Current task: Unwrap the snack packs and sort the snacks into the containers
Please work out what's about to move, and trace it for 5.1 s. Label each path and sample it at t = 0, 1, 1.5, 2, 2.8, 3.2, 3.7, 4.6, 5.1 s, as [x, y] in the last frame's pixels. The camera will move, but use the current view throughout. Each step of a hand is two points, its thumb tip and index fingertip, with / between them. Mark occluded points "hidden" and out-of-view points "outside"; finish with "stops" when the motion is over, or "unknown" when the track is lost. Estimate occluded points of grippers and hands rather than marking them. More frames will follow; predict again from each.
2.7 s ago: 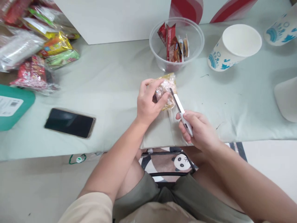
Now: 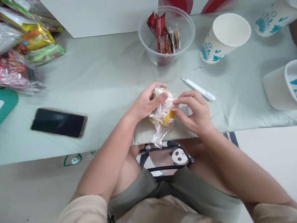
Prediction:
clear plastic wrap: [163, 113] [167, 115] [164, 112] [160, 115] [158, 117] [160, 110] [160, 115] [168, 102] [162, 94]
bunch of yellow and brown snack packets: [163, 108] [168, 112] [163, 110] [160, 112] [159, 113] [159, 107] [159, 112] [167, 103] [161, 95]
left hand: [172, 93]/[167, 90] [171, 118]/[172, 94] [169, 105]/[170, 89] [172, 101]/[173, 93] [170, 106]/[169, 99] [167, 100]/[166, 92] [166, 100]/[168, 93] [157, 87]/[153, 88] [130, 78]/[127, 81]
right hand: [175, 107]/[174, 105] [179, 104]/[182, 106] [185, 101]/[184, 101] [173, 113]/[172, 114] [171, 119]/[169, 119] [173, 108]/[170, 100] [184, 104]/[178, 106] [186, 95]/[188, 97] [195, 96]/[197, 94]

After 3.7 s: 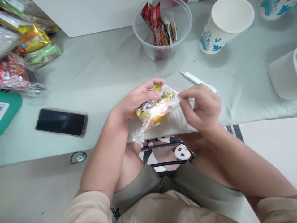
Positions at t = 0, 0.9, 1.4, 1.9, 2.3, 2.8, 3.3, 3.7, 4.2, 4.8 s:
clear plastic wrap: [158, 110] [166, 97] [160, 89] [160, 95] [152, 98] [146, 95] [149, 100] [159, 92] [159, 95] [160, 97]
bunch of yellow and brown snack packets: [156, 107] [165, 98] [159, 91] [160, 98] [151, 101] [151, 99] [149, 102] [155, 98] stops
left hand: [163, 94]/[165, 87] [154, 82]/[150, 84] [126, 75]/[123, 77] [153, 84]/[145, 82] [127, 68]/[125, 79] [126, 76]/[124, 78] [137, 86]/[131, 96] [164, 101]/[150, 100] [157, 101]/[158, 97] [139, 99]/[144, 104]
right hand: [181, 98]/[176, 100] [185, 89]/[186, 90] [194, 89]/[195, 87] [176, 99]/[178, 87] [185, 95]/[182, 94] [176, 95]/[177, 86] [158, 107]/[161, 108] [175, 96]/[174, 99] [181, 100]/[174, 86] [183, 103]/[179, 109]

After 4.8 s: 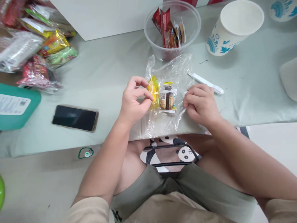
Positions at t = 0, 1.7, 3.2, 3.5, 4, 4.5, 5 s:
clear plastic wrap: [168, 96] [162, 99] [168, 100] [165, 104] [167, 101] [159, 104] [162, 104]
right hand: [190, 103]/[185, 108] [175, 114]/[167, 112] [185, 120]/[190, 125] [187, 115]/[199, 125] [200, 95]/[198, 105] [171, 85]/[169, 72] [178, 86]/[175, 78]

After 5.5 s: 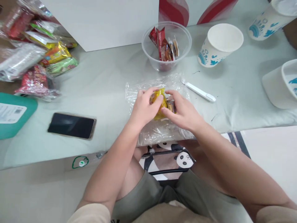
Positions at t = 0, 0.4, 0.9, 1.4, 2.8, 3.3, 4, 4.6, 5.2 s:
clear plastic wrap: [160, 111] [160, 111] [160, 111] [158, 111] [158, 108] [157, 108] [157, 108] [161, 122] [159, 122]
bunch of yellow and brown snack packets: [162, 103] [161, 100] [163, 101] [165, 97] outside [156, 46] stops
left hand: [160, 98]/[160, 91] [150, 109]/[150, 93] [159, 114]/[157, 106] [160, 114]/[158, 99] [157, 119]/[159, 104] [156, 119]/[159, 105] [158, 119]/[159, 105] [158, 121]/[151, 113] [139, 95]/[139, 98]
right hand: [160, 108]/[163, 94] [160, 110]/[164, 93] [167, 107]/[170, 104] [166, 107]/[168, 101] [184, 8]/[191, 3] [169, 33]/[171, 17] [180, 45]/[175, 45] [177, 99]/[179, 92] [175, 97]/[171, 96]

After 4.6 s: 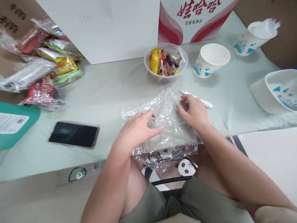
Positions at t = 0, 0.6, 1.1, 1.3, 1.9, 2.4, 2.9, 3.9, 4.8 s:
clear plastic wrap: [163, 128] [162, 128] [158, 120] [151, 116] [153, 118] [148, 108] [151, 104] [162, 122] [152, 107]
left hand: [161, 127]/[154, 119] [142, 103]/[142, 106] [133, 98]/[133, 100] [124, 97]/[124, 99] [116, 93]/[120, 100] [188, 138]/[177, 128] [171, 131]/[169, 136] [195, 163]/[184, 164] [186, 140]/[180, 133]
right hand: [177, 106]/[179, 100] [176, 104]/[172, 104] [183, 103]/[183, 94] [177, 111]/[178, 99] [185, 98]/[187, 102] [185, 97]/[187, 94] [188, 96]/[190, 92] [185, 92]/[191, 92] [186, 90]/[192, 92]

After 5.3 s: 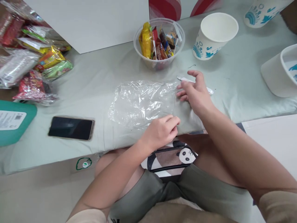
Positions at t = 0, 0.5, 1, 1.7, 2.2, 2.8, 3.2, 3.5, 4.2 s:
clear plastic wrap: [146, 104] [145, 105] [154, 100] [144, 109] [148, 103] [151, 95] [145, 99] [143, 98] [155, 93]
left hand: [172, 125]/[176, 127] [169, 120]/[169, 121] [128, 95]/[129, 91] [121, 94]/[111, 81] [115, 91]/[110, 91] [120, 87]/[106, 85] [116, 91]/[115, 95] [104, 92]/[105, 100] [134, 101]/[137, 106]
right hand: [178, 81]/[185, 74] [182, 98]/[175, 82] [184, 92]/[183, 73] [181, 106]/[171, 91] [183, 96]/[182, 78] [183, 92]/[184, 83] [171, 96]/[174, 78] [179, 92]/[179, 93] [189, 74]/[191, 83]

